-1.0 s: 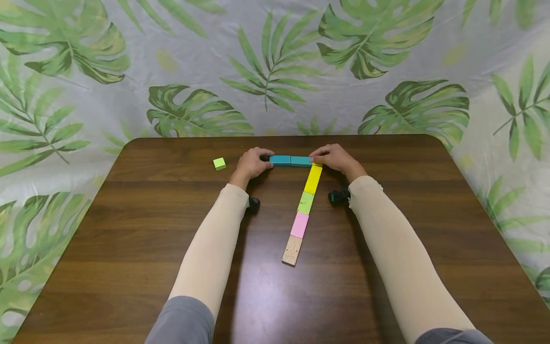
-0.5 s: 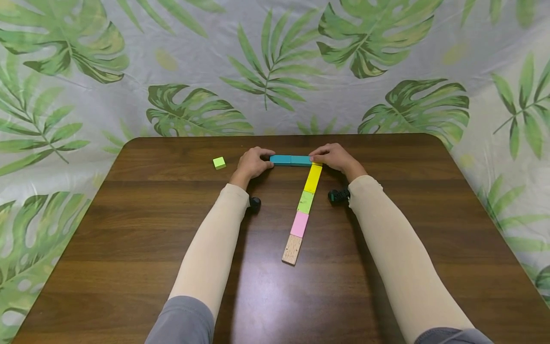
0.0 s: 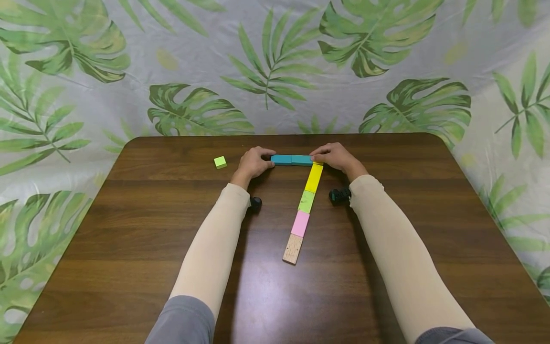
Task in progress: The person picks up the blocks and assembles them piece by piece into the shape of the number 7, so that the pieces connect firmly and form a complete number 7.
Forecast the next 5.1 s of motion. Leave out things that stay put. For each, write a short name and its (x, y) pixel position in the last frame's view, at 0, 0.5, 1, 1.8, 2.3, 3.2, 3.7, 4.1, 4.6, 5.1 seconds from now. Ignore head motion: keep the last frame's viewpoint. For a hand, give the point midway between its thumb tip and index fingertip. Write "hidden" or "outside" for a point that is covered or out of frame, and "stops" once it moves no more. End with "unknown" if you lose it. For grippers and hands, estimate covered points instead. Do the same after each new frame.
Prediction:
small lime green cube: (220, 162) (220, 162) (220, 162) (220, 162) (222, 163) (222, 163) (223, 163) (224, 163) (225, 163) (234, 161)
left hand: (278, 158) (278, 157) (270, 157) (222, 159) (225, 164) (226, 162) (226, 162) (227, 163) (228, 162) (236, 160)

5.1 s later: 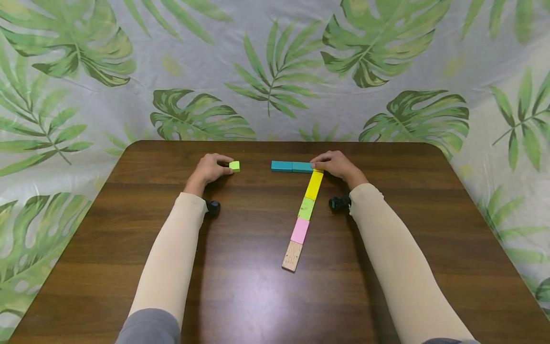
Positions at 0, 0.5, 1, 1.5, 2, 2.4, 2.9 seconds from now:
small lime green cube: (235, 166) (246, 166) (254, 165) (261, 166) (264, 166) stops
left hand: (237, 165) (248, 164) (257, 163) (263, 163) (267, 163) stops

